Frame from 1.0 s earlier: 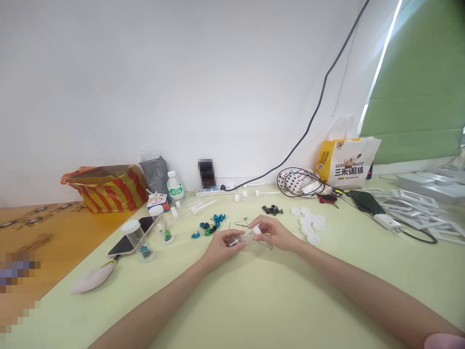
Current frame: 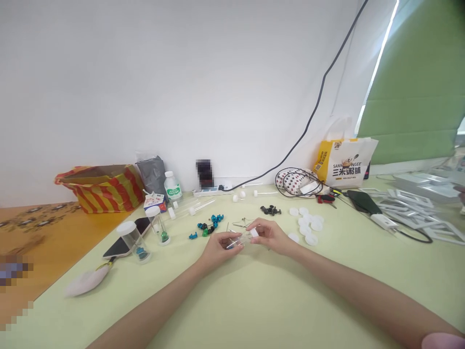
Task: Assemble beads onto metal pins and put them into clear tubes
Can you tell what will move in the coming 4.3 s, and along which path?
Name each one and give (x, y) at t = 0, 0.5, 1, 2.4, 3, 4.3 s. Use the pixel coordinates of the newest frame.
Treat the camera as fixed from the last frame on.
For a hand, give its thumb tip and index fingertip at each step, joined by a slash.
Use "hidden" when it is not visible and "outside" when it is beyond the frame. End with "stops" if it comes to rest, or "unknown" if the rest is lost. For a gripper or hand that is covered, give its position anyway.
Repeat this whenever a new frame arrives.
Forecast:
clear plastic tube: (240, 240) (239, 242) (238, 244) (238, 240) (242, 233) (158, 233)
white tube lid: (254, 234) (253, 234) (252, 237) (252, 235) (252, 229) (149, 221)
left hand: (243, 248)/(242, 237) (241, 248)/(241, 237) (240, 249)/(241, 239) (242, 250)/(241, 241) (243, 245)/(242, 227) (166, 236)/(156, 216)
right hand: (253, 243)/(249, 232) (250, 244)/(246, 233) (249, 245)/(245, 236) (252, 240)/(244, 235) (253, 234)/(250, 223) (251, 246)/(246, 248)

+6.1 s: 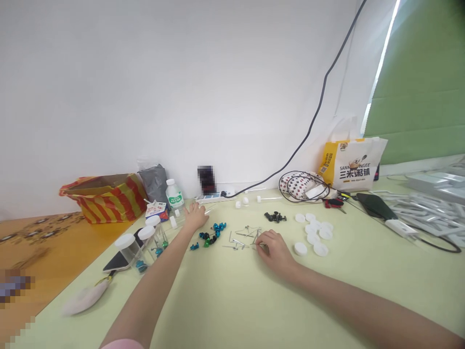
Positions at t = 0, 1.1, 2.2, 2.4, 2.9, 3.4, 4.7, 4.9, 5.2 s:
blue bead: hidden hidden (224, 223) (228, 226) (239, 233) (240, 241) (251, 253) stops
left hand: (206, 216)/(204, 211) (225, 235)/(227, 226) (227, 226)/(226, 224) (226, 223)/(228, 225) (240, 232)/(240, 237) (246, 248)/(238, 248) (253, 259)/(255, 254) stops
right hand: (262, 246)/(257, 248) (264, 249)/(258, 249) (261, 249)/(258, 250) (263, 244)/(259, 244) (261, 244)/(255, 238) (267, 243)/(267, 246) (257, 237)/(257, 237) stops

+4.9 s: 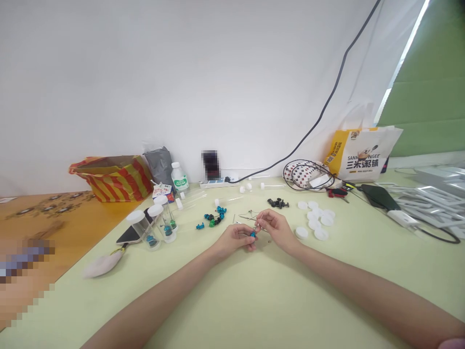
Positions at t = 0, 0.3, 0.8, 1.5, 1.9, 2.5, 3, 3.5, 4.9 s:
blue bead: (253, 235) (253, 234) (252, 240) (244, 226) stops
thin metal pin: (255, 227) (255, 227) (254, 231) (239, 212) stops
left hand: (256, 239)/(257, 236) (255, 238)/(257, 234) (254, 235)/(259, 235) (243, 221)/(243, 220) stops
right hand: (260, 221)/(259, 221) (260, 221)/(260, 221) (257, 226)/(254, 224) (268, 225)/(265, 227) (270, 226)/(268, 227) (269, 230)/(267, 233) (273, 221)/(269, 223) (261, 227)/(259, 228) (271, 223)/(266, 228)

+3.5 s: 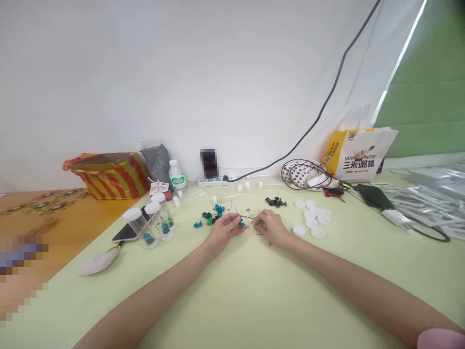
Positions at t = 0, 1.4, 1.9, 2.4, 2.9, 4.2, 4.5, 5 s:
left hand: (241, 218)/(240, 218) (242, 218)/(241, 218) (242, 219)/(242, 218) (242, 219)/(242, 218) (242, 219)/(242, 218) (243, 222)/(244, 218) (246, 227)/(248, 221) (247, 230)/(248, 225)
right hand: (258, 226)/(257, 226) (269, 222)/(264, 227) (268, 226)/(263, 230) (268, 227)/(263, 231) (269, 227)/(264, 231) (261, 218)/(254, 220) (257, 221)/(250, 221) (256, 223)/(249, 224)

